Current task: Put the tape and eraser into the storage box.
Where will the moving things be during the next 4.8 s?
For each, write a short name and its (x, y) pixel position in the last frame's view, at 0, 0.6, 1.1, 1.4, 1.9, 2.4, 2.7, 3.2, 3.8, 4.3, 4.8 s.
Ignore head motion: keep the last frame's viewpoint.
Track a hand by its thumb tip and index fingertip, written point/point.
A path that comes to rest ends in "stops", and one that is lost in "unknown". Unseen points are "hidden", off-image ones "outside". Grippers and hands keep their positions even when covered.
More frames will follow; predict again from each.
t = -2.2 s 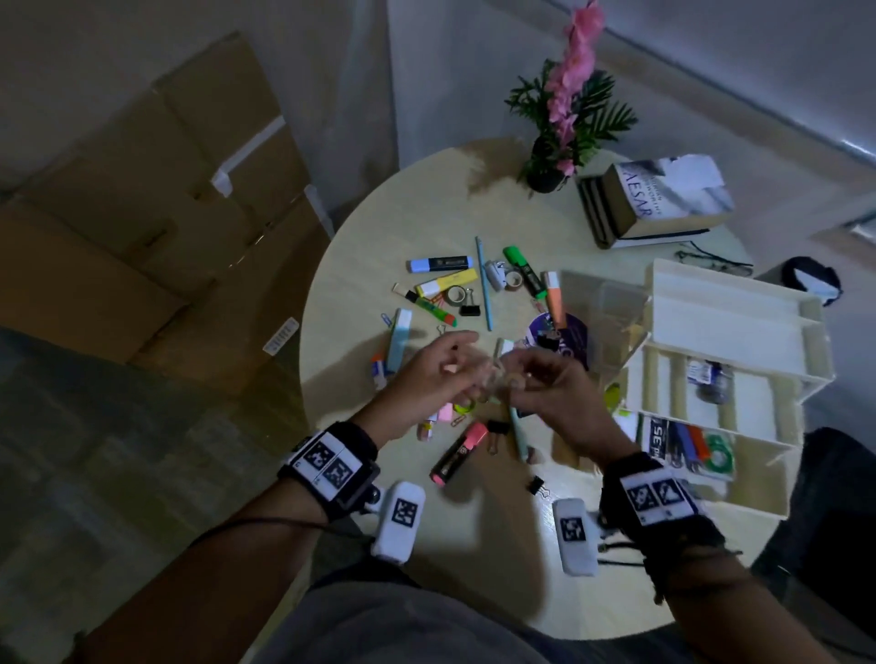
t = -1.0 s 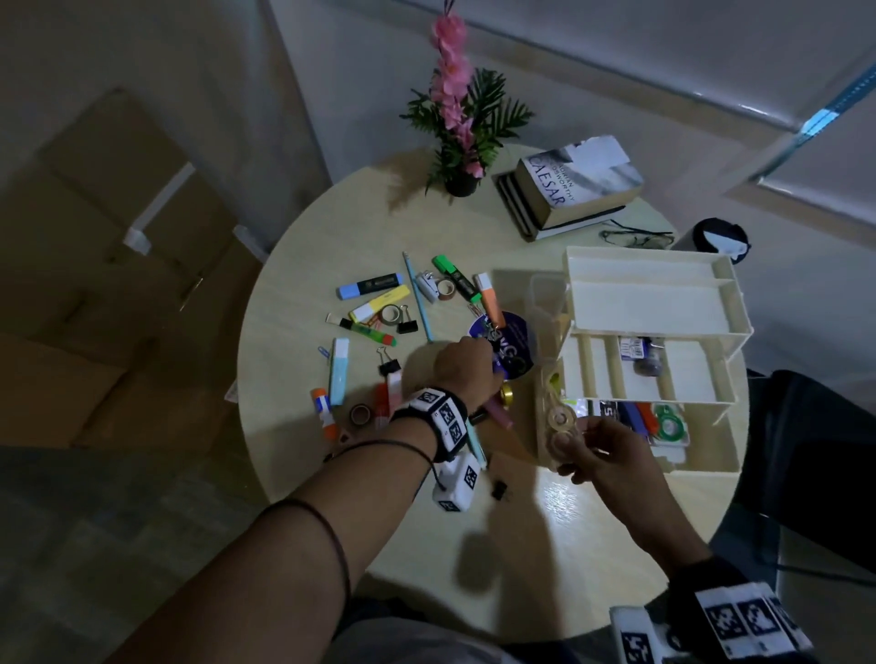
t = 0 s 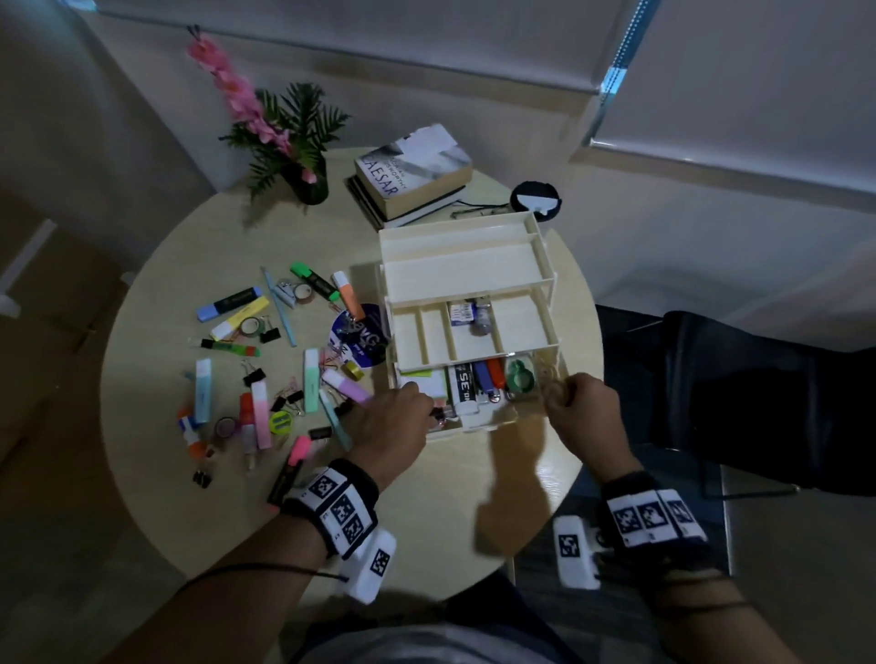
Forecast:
clear correction tape dispenser: (552, 383) (549, 376) (548, 370) (560, 374) (552, 381) (544, 367) (532, 367) (534, 365) (534, 365) (534, 361) (538, 368)
left hand: (423, 415)/(425, 417) (461, 417)/(474, 417) (526, 403)/(532, 388) (543, 391)/(527, 361) (544, 399)/(548, 415) (536, 408)/(535, 369) (538, 417)/(529, 372) (534, 421)/(523, 391) (527, 428)/(521, 394) (510, 424)/(521, 378) (317, 471)/(328, 457)
right hand: (555, 389)/(567, 413) (562, 383)/(554, 379) (552, 372)/(562, 370) (606, 368)/(599, 366) (556, 385)/(557, 371) (548, 358)/(539, 371) (542, 359)/(533, 374) (548, 375)/(546, 386) (548, 385)/(545, 384) (527, 403)/(521, 386) (376, 403)/(360, 399)

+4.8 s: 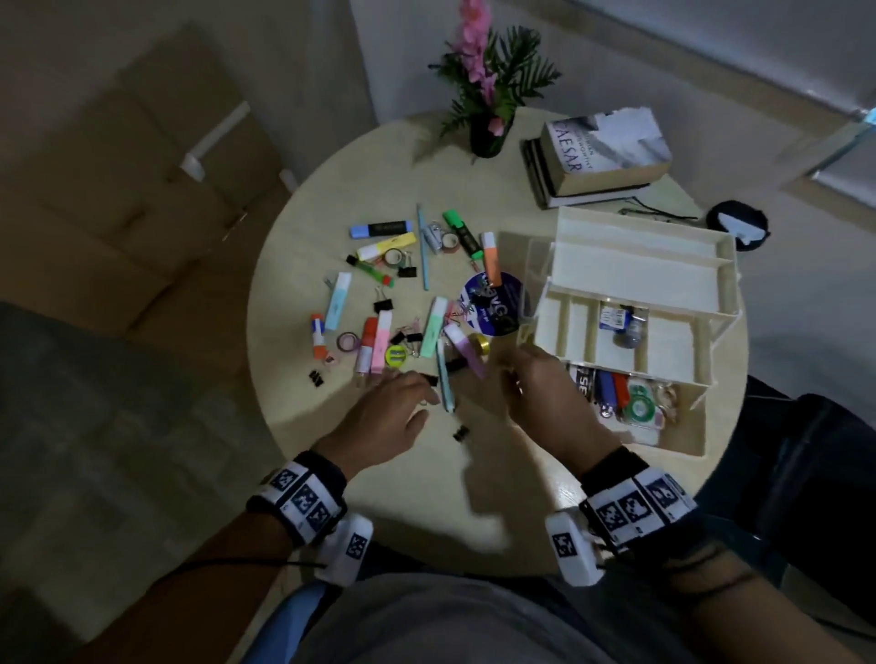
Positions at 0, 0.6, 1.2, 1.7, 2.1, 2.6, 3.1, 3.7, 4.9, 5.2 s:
pink tape roll: (348, 341) (348, 341) (443, 334) (549, 325) (552, 314) (556, 301) stops
yellow tape roll: (480, 342) hidden hidden (574, 371) (600, 360) hidden hidden (550, 320) stops
green tape roll: (393, 256) (393, 256) (393, 256) (393, 256) (393, 256) (393, 256) (393, 256) hidden (356, 318) (410, 331)
brown tape roll: (449, 241) (449, 241) (449, 241) (449, 241) (449, 241) (449, 241) (449, 241) (449, 241) (445, 250) (471, 265)
left hand: (424, 413)/(437, 404) (325, 359)/(333, 349) (347, 344)/(340, 348) (536, 333)/(540, 331) (542, 317)/(554, 325) (473, 316)/(478, 310) (393, 289)/(397, 279) (390, 265)/(391, 264) (354, 330)/(357, 323) (405, 346)/(406, 339)
right hand: (507, 374)/(492, 364) (463, 328)/(464, 326) (446, 361)/(453, 350) (561, 390)/(568, 377) (591, 377)/(593, 368) (563, 345)/(558, 337) (559, 336)/(550, 337) (416, 342)/(418, 338) (452, 264)/(443, 256) (481, 325)/(470, 315)

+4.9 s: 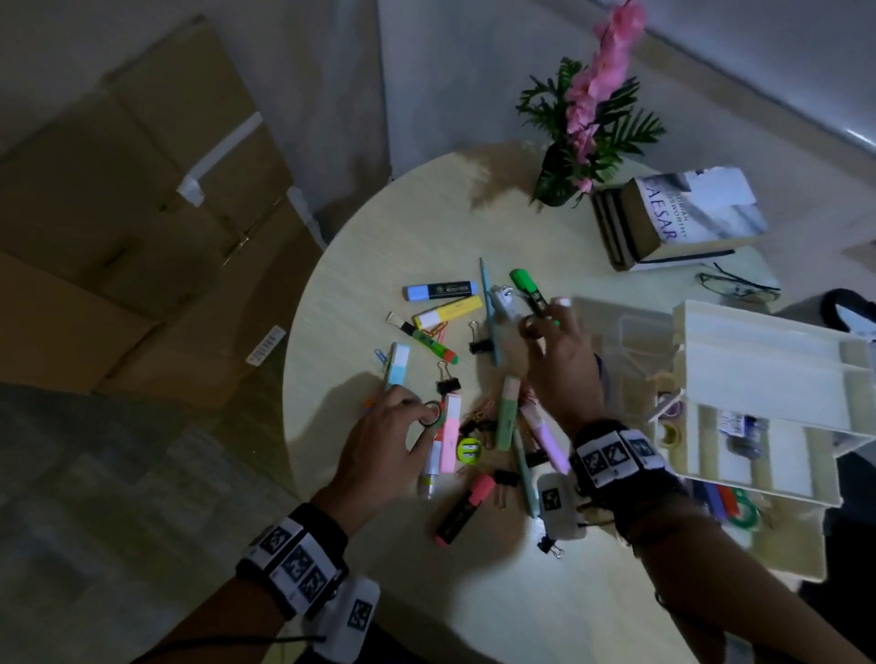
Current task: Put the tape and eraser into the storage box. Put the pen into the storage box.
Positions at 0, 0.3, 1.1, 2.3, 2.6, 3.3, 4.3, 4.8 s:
green tape roll: (430, 412) (502, 435) (637, 490) (671, 456) hidden hidden (674, 448) (674, 448)
brown tape roll: (530, 327) (565, 350) (675, 423) hidden hidden hidden hidden hidden
small pale blue stapler: (505, 303) (505, 303) (505, 303) (505, 303) (505, 303) (501, 293) (594, 454) (626, 479)
thin blue pencil: (489, 311) (489, 311) (489, 311) (489, 311) (489, 311) (489, 311) (490, 313) (495, 336)
left hand: (432, 431)/(433, 421) (500, 457)/(503, 450) (641, 510)/(642, 500) (667, 468)/(668, 450) (539, 446)/(550, 438) (384, 415)/(392, 406) (481, 313)/(498, 308) (483, 323)/(502, 326)
right hand: (540, 346)/(529, 336) (605, 446)/(592, 433) (686, 463)/(667, 442) (712, 483)/(705, 483) (594, 396)/(587, 399) (506, 300)/(512, 295) (583, 450)/(583, 461) (616, 476)/(616, 473)

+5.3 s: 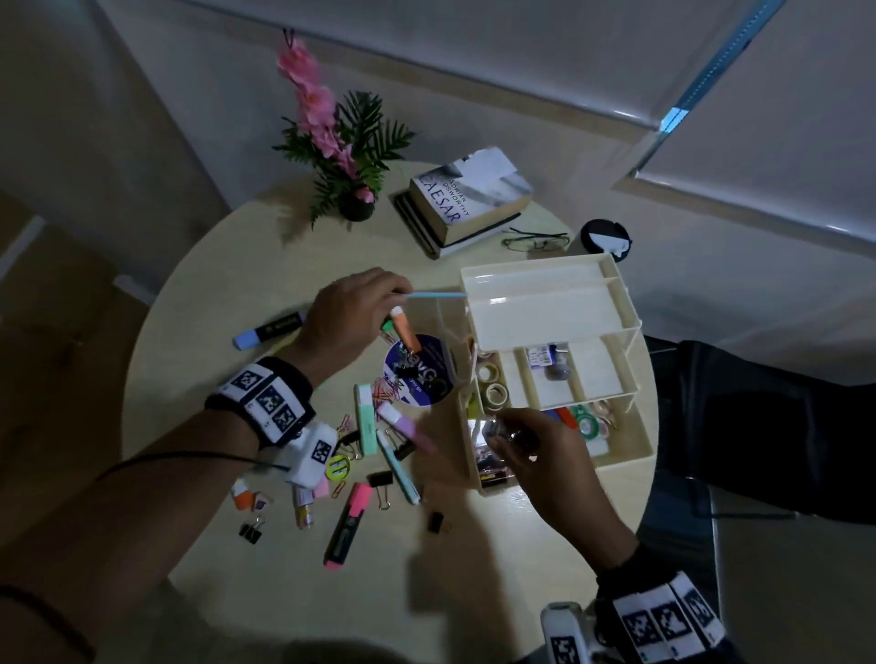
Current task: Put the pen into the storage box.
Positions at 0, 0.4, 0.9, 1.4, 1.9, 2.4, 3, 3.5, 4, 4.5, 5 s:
small pale blue stapler: (504, 434) (596, 424) (616, 448) (556, 460) (542, 456) hidden hidden hidden hidden hidden hidden
thin blue pencil: (427, 294) (546, 277) (548, 279) (523, 274) stops
light blue pen: (397, 468) (397, 468) (397, 468) (397, 468) (397, 468) (397, 468) (389, 454) (390, 444) (413, 427) (569, 260) (549, 274)
pink and black highlighter: (348, 524) (348, 524) (348, 524) (348, 524) (348, 524) (348, 524) (348, 524) (355, 508) (361, 458) (457, 357) (489, 346)
left hand: (396, 294)/(405, 291) (523, 275)/(534, 272) (528, 280)/(536, 283) (502, 322)/(515, 314) (460, 369)/(474, 359) (353, 479)/(365, 468) (309, 531)/(315, 527) (367, 533)/(341, 526) (359, 475)/(341, 490) (449, 368)/(456, 362) (482, 361)/(483, 334)
right hand: (494, 439)/(492, 424) (590, 429)/(587, 408) (624, 452)/(611, 434) (582, 459)/(556, 456) (549, 469)/(548, 454) (497, 497)/(498, 501) (393, 491)/(408, 480) (401, 479)/(411, 480) (436, 466)/(424, 459) (606, 275)/(594, 263) (593, 268)/(575, 262)

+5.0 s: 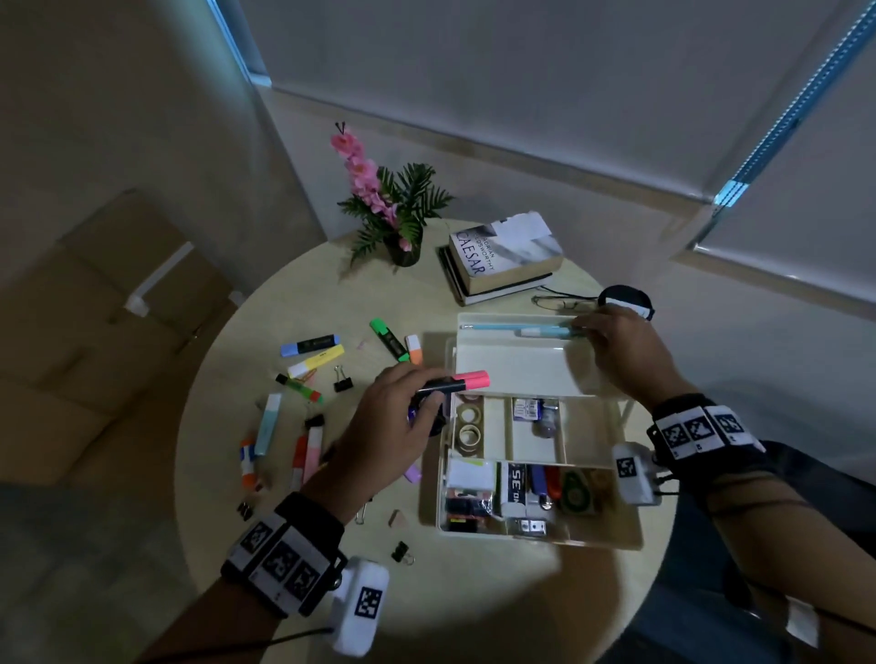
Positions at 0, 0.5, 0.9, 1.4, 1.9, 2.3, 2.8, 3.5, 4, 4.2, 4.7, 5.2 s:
pink and black highlighter: (453, 385) (530, 399) (592, 441) (570, 430) stops
blue and black highlighter: (309, 345) (309, 345) (309, 345) (309, 345) (309, 345) (309, 345) (313, 345) (309, 337) (284, 374) (297, 370) (446, 410) (523, 453)
green and black highlighter: (390, 341) (390, 341) (390, 341) (390, 341) (390, 341) (390, 341) (390, 341) (390, 341) (382, 338) (372, 328) (538, 437) (603, 432)
orange highlighter with white cap: (415, 349) (415, 349) (415, 349) (415, 349) (415, 349) (409, 345) (412, 346) (400, 329) (388, 325) (388, 317) (585, 440) (628, 427)
left hand: (435, 395)/(444, 371) (524, 418)/(525, 387) (539, 482)/(547, 451) (465, 474)/(475, 459) (360, 460)/(367, 454) (282, 472)/(286, 466) (283, 363)/(289, 346) (288, 347)/(288, 333) (264, 385)/(268, 371) (279, 386)/(279, 368) (415, 423)/(432, 404) (497, 456)/(509, 441)
right hand: (592, 331)/(576, 323) (549, 412)/(532, 425) (590, 433)/(591, 460) (572, 421)/(572, 430) (416, 414)/(420, 423) (399, 367)/(410, 363) (396, 355)/(418, 348) (393, 326)/(400, 353) (375, 342)/(391, 343) (369, 343)/(377, 340) (537, 457)/(547, 449) (599, 445)/(621, 452)

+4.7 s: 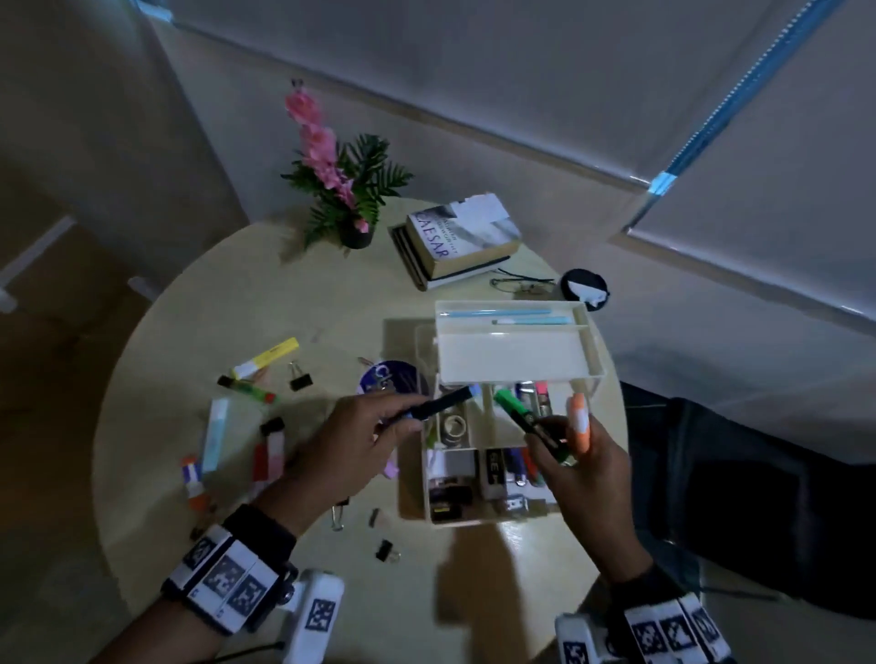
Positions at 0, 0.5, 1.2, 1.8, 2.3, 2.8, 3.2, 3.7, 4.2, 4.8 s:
blue and black highlighter: (437, 404) (518, 440) (546, 432) (587, 414) (579, 410) stops
green and black highlighter: (531, 423) (578, 410) (563, 409) stops
orange highlighter with white cap: (579, 423) (597, 402) (619, 419) (636, 415) (632, 393) (560, 346) (543, 347) (538, 336) (551, 337) (551, 337)
left hand: (411, 422)/(427, 400) (502, 448)/(508, 431) (542, 429)/(548, 421) (547, 453)/(545, 427) (526, 446)/(531, 426) (506, 436)/(513, 418) (480, 439)/(488, 422) (403, 464)/(410, 450) (233, 467)/(240, 456) (235, 401)/(255, 392)
right hand: (534, 443)/(545, 435) (578, 423)/(598, 428) (592, 434)/(593, 428) (599, 431)/(631, 449) (623, 400)/(639, 421) (574, 350)/(565, 342) (557, 351)/(561, 336) (552, 342)/(543, 335) (346, 437)/(348, 441) (329, 442)/(326, 442)

